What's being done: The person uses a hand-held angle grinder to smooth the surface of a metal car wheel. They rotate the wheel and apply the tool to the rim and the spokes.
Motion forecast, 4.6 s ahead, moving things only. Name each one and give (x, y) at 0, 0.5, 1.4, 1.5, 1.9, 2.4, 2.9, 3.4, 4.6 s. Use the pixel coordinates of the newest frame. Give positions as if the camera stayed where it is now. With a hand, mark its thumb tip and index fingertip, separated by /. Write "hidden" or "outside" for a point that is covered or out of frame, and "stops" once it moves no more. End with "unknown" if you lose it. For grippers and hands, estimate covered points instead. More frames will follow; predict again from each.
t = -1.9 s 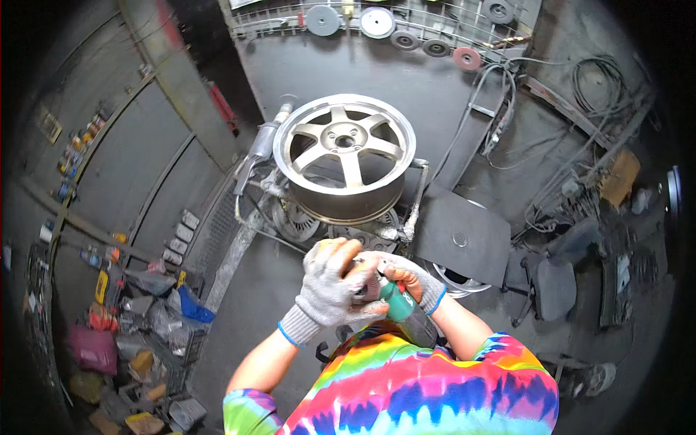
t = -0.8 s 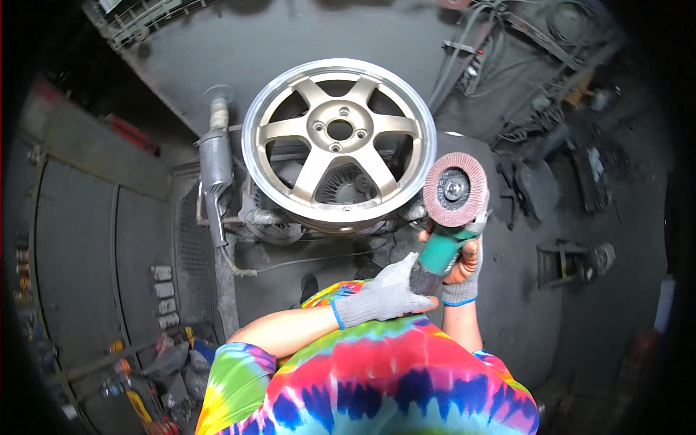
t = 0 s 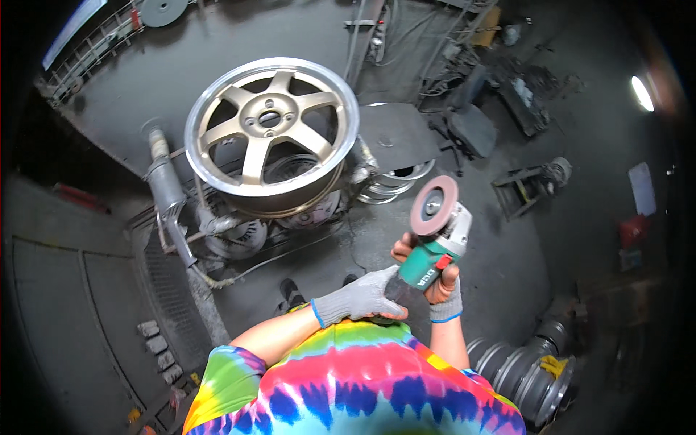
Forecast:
green angle grinder with flap disc: (428, 258) (400, 243) (350, 236) (342, 235) (318, 233) (341, 226) (317, 226) (347, 216) (286, 250)
left hand: (405, 311)/(401, 284) (395, 302)/(369, 291) (366, 262)/(374, 241) (356, 259)/(363, 241) (332, 251)/(341, 236) (354, 236)/(361, 228) (329, 240)/(339, 230) (358, 220)/(368, 219) (296, 253)/(310, 245)
right hand: (456, 276)/(414, 232) (404, 281)/(384, 246) (341, 285)/(347, 236) (330, 282)/(341, 236) (302, 268)/(316, 235) (325, 254)/(336, 228) (303, 260)/(316, 231) (339, 246)/(346, 219) (292, 286)/(296, 251)

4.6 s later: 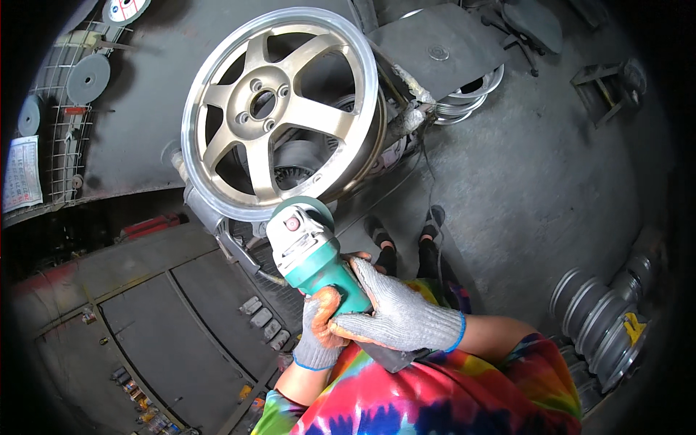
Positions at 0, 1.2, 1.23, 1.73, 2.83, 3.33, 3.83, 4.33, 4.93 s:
green angle grinder with flap disc: (325, 279) (327, 268) (326, 268) (342, 247) (323, 260) (283, 279) (392, 245) (417, 215) (381, 241)
left hand: (329, 298)/(358, 258) (335, 287)/(362, 245) (336, 287)/(362, 245) (342, 268)/(356, 238) (331, 281)/(345, 243) (283, 306)/(308, 257) (410, 270)/(414, 228) (433, 228)/(441, 199) (403, 259)/(414, 225)
right hand: (335, 327)/(344, 266) (336, 316)/(347, 265) (336, 316)/(347, 267) (351, 303)/(364, 245) (333, 312)/(344, 259) (297, 329)/(304, 279) (392, 308)/(390, 262) (409, 273)/(411, 221) (374, 301)/(376, 241)

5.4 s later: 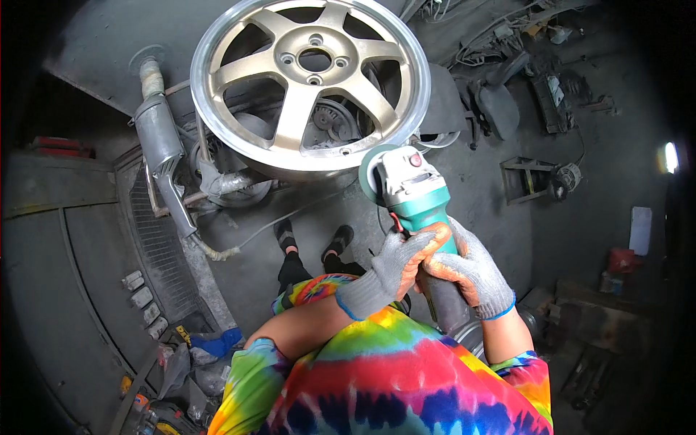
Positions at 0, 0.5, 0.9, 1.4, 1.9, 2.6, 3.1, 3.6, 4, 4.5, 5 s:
green angle grinder with flap disc: (423, 216) (395, 218) (413, 216) (388, 216) (408, 213) (418, 213) (415, 216) (397, 212) (414, 208) (417, 202) (438, 197)
left hand: (440, 231)/(437, 219) (405, 232)/(412, 219) (425, 225)/(425, 216) (402, 233)/(410, 221) (419, 228)/(422, 222) (426, 227)/(429, 218) (422, 230)/(429, 219) (408, 223)/(414, 215) (417, 221)/(428, 213) (421, 213)/(431, 205) (440, 205)/(447, 196)
right hand: (429, 264)/(419, 222) (402, 266)/(391, 222) (415, 264)/(405, 221) (393, 269)/(385, 223) (406, 263)/(399, 220) (419, 262)/(408, 221) (421, 265)/(409, 220) (405, 263)/(392, 218) (420, 258)/(408, 214) (425, 250)/(414, 205) (449, 239)/(435, 195)

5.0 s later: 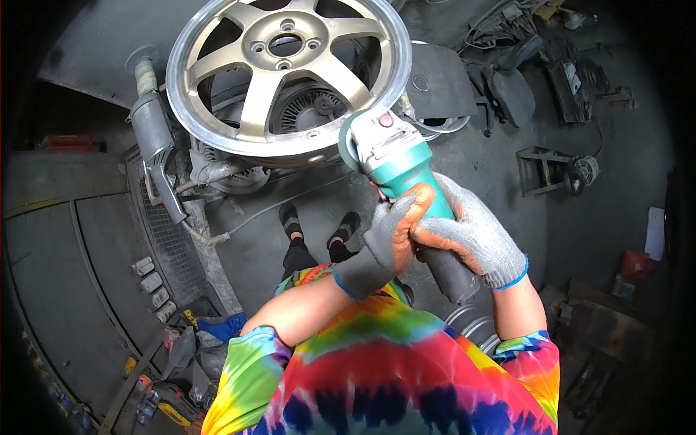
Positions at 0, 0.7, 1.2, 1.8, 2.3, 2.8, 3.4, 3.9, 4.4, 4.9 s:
green angle grinder with flap disc: (412, 181) (430, 158) (436, 151) (434, 153) (425, 163) (426, 161) (426, 157) (420, 161) (410, 171) (369, 185)
left hand: (415, 191)/(429, 181) (430, 165)/(444, 158) (436, 155)/(447, 148) (438, 159)/(445, 149) (429, 169)/(438, 157) (428, 164)/(437, 154) (430, 158)/(443, 152) (425, 164)/(437, 156) (414, 177)/(430, 166) (377, 193)/(400, 177)
right hand: (416, 230)/(408, 179) (440, 208)/(422, 165) (446, 194)/(430, 161) (449, 201)/(429, 160) (441, 211)/(423, 166) (438, 208)/(420, 175) (440, 203)/(423, 174) (429, 211)/(415, 176) (416, 226)/(406, 182) (368, 246)/(367, 195)

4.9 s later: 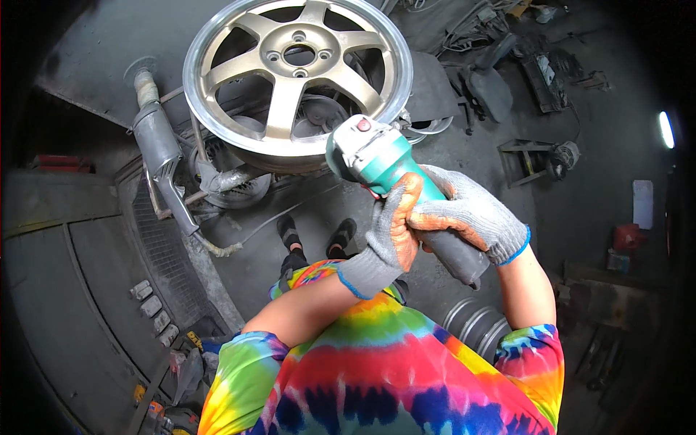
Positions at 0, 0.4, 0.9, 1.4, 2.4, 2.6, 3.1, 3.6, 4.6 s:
green angle grinder with flap disc: (397, 175) (386, 178) (467, 201) (482, 212) (453, 232) (433, 243) (408, 261) (371, 259) (339, 265)
left hand: (404, 182)/(416, 170) (393, 186)/(408, 177) (416, 244)/(409, 201) (342, 186)/(324, 142) (322, 229)/(314, 199) (331, 264)/(323, 230) (388, 310)/(372, 286) (348, 291)/(342, 281) (317, 288)/(322, 275)
right hand: (412, 222)/(396, 184) (394, 229)/(384, 188) (466, 244)/(448, 200) (495, 228)/(461, 217) (453, 255)/(431, 232) (433, 262)/(409, 241) (415, 269)/(401, 253) (373, 270)/(365, 249) (337, 271)/(338, 257)

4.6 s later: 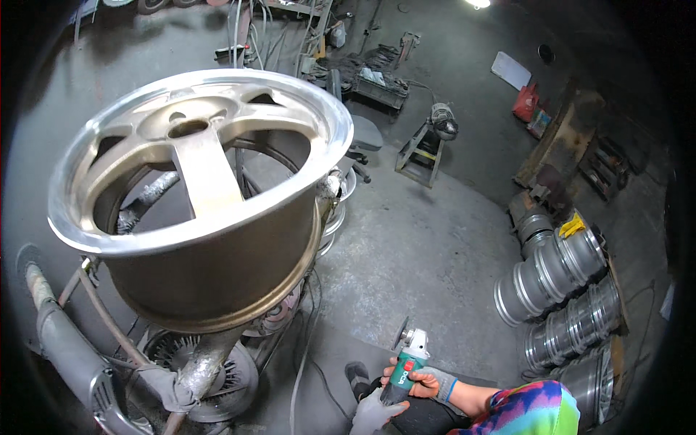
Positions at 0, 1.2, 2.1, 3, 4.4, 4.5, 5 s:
green angle grinder with flap disc: (405, 369) (475, 182) (433, 118) (430, 115) (429, 146) (433, 136) (413, 157)
left hand: (410, 408)/(397, 394) (496, 211)/(468, 206) (467, 132)/(449, 138) (457, 122)/(434, 134) (467, 159)/(437, 159) (461, 140)/(436, 147) (443, 165)/(414, 173)
right hand: (411, 375)/(395, 364) (551, 199)/(466, 184) (505, 120)/(436, 124) (501, 114)/(433, 119) (504, 142)/(429, 146) (498, 135)/(431, 137) (511, 156)/(423, 158)

